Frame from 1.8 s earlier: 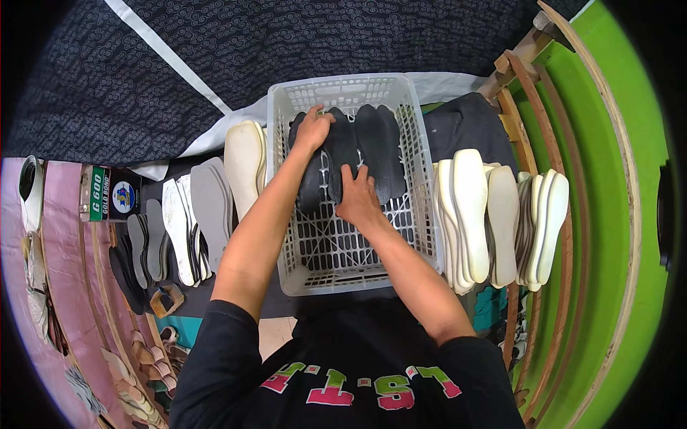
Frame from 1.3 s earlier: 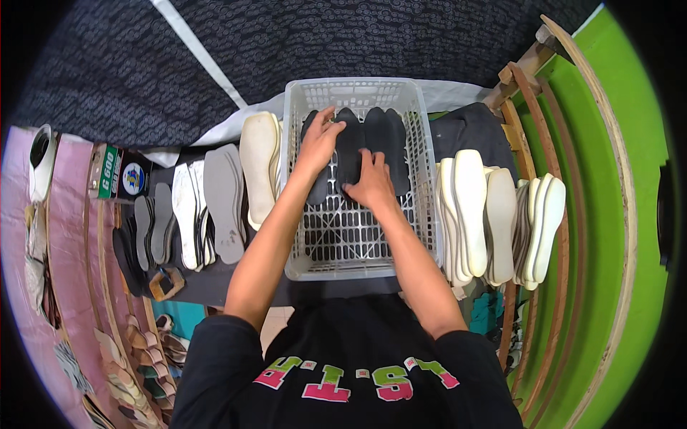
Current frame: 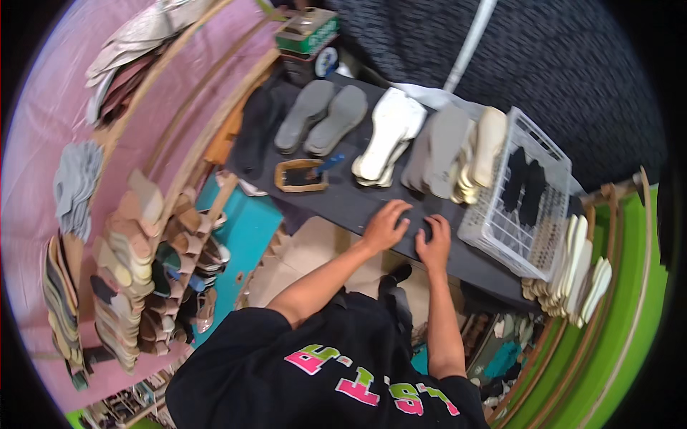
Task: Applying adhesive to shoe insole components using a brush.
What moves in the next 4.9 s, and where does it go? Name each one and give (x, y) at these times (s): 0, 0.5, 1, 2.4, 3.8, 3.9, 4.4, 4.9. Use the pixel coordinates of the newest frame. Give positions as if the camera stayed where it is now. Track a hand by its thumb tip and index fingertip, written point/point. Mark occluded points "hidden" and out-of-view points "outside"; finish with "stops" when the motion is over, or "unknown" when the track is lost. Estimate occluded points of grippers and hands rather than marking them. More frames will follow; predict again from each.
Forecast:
black insole: (253, 127) (253, 127) (253, 127) (284, 151) (405, 225) stops
blue-handled brush: (325, 166) (325, 166) (325, 166) (325, 166) (325, 166) (325, 166) (312, 173) (325, 174)
left hand: (406, 220)/(408, 205) (347, 208)/(350, 199) (257, 167)/(239, 151) (242, 127)/(266, 121) (317, 202)/(312, 185) (302, 196)/(290, 172) (300, 199)/(293, 169) (300, 199)/(296, 169)
right hand: (423, 232)/(429, 219) (379, 223)/(376, 212) (271, 168)/(269, 150) (314, 199)/(322, 158) (402, 229)/(408, 207) (378, 213)/(383, 189) (320, 174)/(326, 171) (330, 174)/(335, 174)

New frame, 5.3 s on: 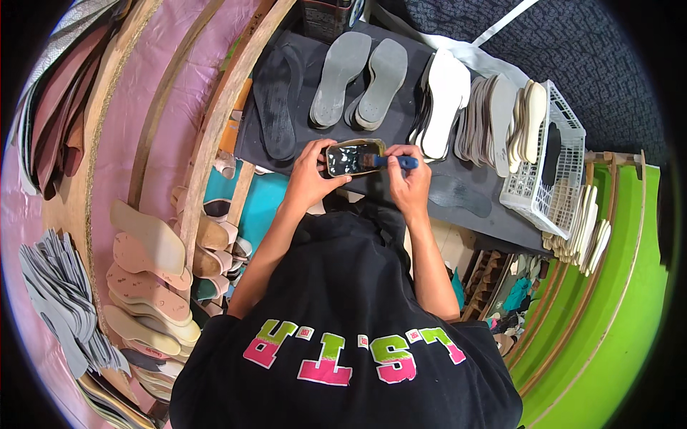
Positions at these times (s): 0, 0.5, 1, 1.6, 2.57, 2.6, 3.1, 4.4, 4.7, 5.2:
black insole: (458, 195) (458, 195) (458, 195) (446, 193) (451, 196) (451, 197) (442, 200) stops
blue-handled brush: (391, 162) (395, 162) (442, 175) (481, 201) (481, 200) (483, 200) (479, 198) (497, 213) (498, 207) (498, 219)
left hand: (348, 179)/(335, 142) (346, 179)/(333, 138) (388, 188)/(389, 167) (419, 205)/(419, 171) (430, 209)/(437, 174) (430, 209)/(437, 175) (414, 210)/(426, 180) (409, 208)/(422, 178) stops
right hand: (390, 156)/(393, 155) (392, 157)/(397, 155) (440, 167)/(443, 169) (462, 193)/(466, 195) (469, 193)/(469, 197) (473, 193)/(473, 197) (466, 189)/(467, 193) (487, 201)/(486, 206) (486, 197)/(486, 202) (486, 207)/(486, 212)

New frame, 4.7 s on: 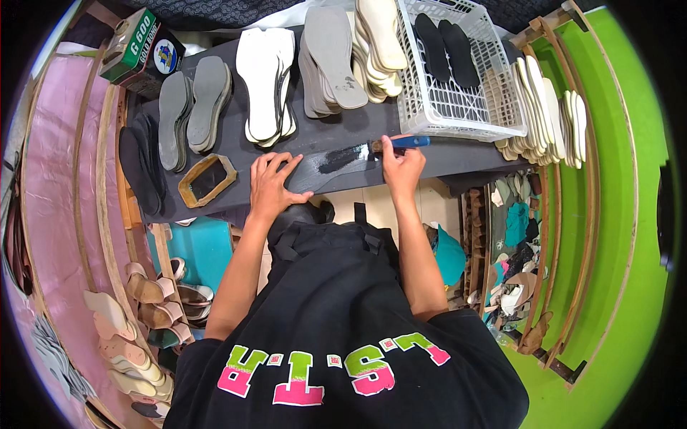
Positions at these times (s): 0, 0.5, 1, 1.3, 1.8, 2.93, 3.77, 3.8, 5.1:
black insole: (333, 164) (332, 165) (335, 165) (334, 164) (334, 164) (329, 162) (331, 161) (331, 161) (351, 158)
blue-handled brush: (399, 144) (408, 157) (389, 169) (405, 160) (370, 167) (346, 168) (385, 146) (388, 147) (317, 162)
left hand: (305, 195)/(301, 158) (305, 195)/(300, 159) (307, 195)/(300, 158) (307, 197)/(300, 158) (307, 194)/(300, 156) (312, 188)/(300, 146) (289, 184)/(282, 165) (285, 184)/(280, 169) (283, 180)/(282, 175)
right hand: (384, 140)/(389, 145) (391, 151)/(397, 157) (375, 160)/(381, 165) (385, 152)/(391, 158) (359, 160)/(366, 164) (333, 166)/(341, 163) (365, 149)/(372, 151) (370, 148)/(377, 150) (313, 157)/(319, 151)

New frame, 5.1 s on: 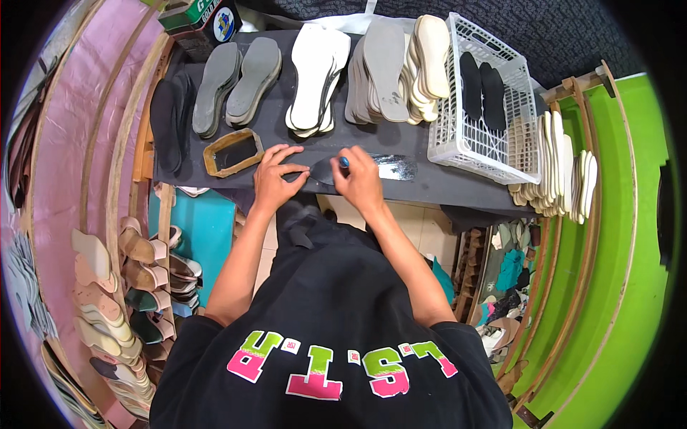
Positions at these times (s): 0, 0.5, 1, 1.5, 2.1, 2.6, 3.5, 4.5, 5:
blue-handled brush: (343, 164) (328, 155) (333, 158) (336, 153) (321, 155) (315, 160) (349, 179) (345, 173) (341, 172)
right hand: (340, 159)/(348, 154) (324, 157)/(333, 152) (326, 155)/(336, 153) (326, 156)/(336, 154) (315, 168)/(318, 157) (311, 170)/(312, 159) (332, 175)/(343, 173) (327, 169)/(340, 173) (324, 168)/(336, 176)

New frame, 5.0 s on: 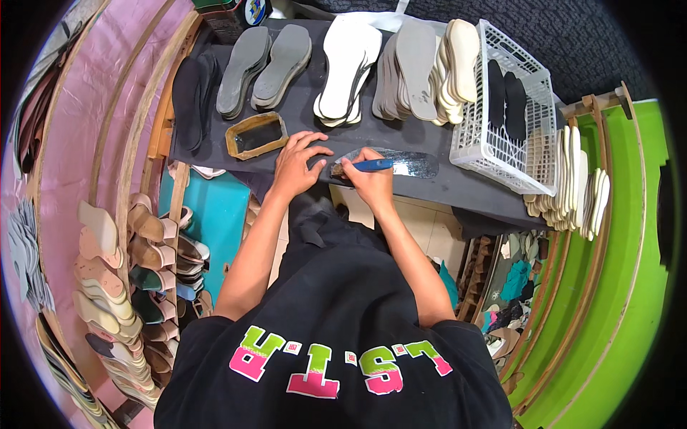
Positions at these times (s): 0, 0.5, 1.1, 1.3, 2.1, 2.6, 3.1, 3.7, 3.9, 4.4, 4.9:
black insole: (393, 162) (396, 160) (391, 162) (380, 161) (384, 163) (383, 163) (377, 163) (375, 163) (387, 161) (386, 163) (390, 166)
blue-handled brush: (364, 166) (376, 165) (347, 173) (386, 166) (441, 171) (444, 166) (410, 147) (389, 159) (331, 183) (328, 177) (336, 186)
left hand: (323, 164)/(328, 156) (325, 163)/(329, 155) (328, 167)/(330, 159) (327, 171)/(328, 161) (324, 171)/(327, 159) (324, 171)/(326, 160) (326, 171)/(327, 161) (327, 171)/(326, 163) (324, 172)/(324, 165) (326, 173)/(325, 165) (332, 175)/(332, 168)
right hand: (347, 160)/(359, 170) (353, 161)/(365, 167) (360, 173)/(364, 168) (374, 169)/(379, 169) (429, 165)/(434, 169) (430, 159)/(435, 163) (388, 148)/(394, 149) (383, 164)/(385, 155) (341, 177)/(340, 165) (351, 178)/(348, 165) (347, 179)/(343, 170)

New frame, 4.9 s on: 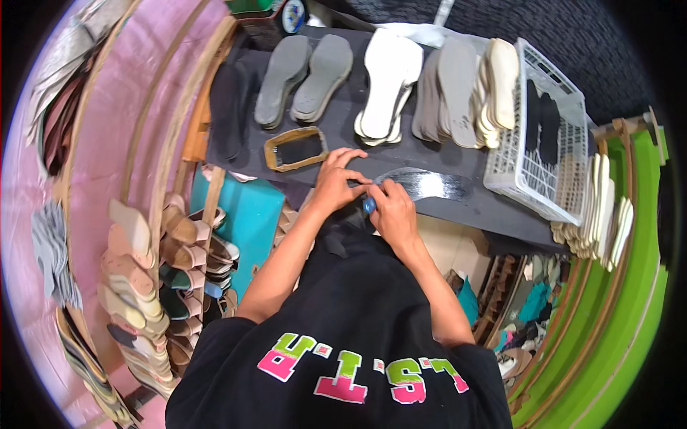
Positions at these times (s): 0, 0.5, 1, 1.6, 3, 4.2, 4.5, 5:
black insole: (423, 184) (427, 181) (405, 185) (423, 182) stops
blue-handled brush: (370, 203) (400, 193) (423, 183) (386, 201) (482, 195) (439, 199) (411, 204) (415, 208)
right hand: (381, 197)/(378, 188) (401, 186)/(405, 181) (416, 175)/(420, 174) (385, 192)/(388, 189) (464, 181)/(467, 187) (432, 195)/(437, 194) (402, 198)/(405, 199) (394, 196)/(400, 203)

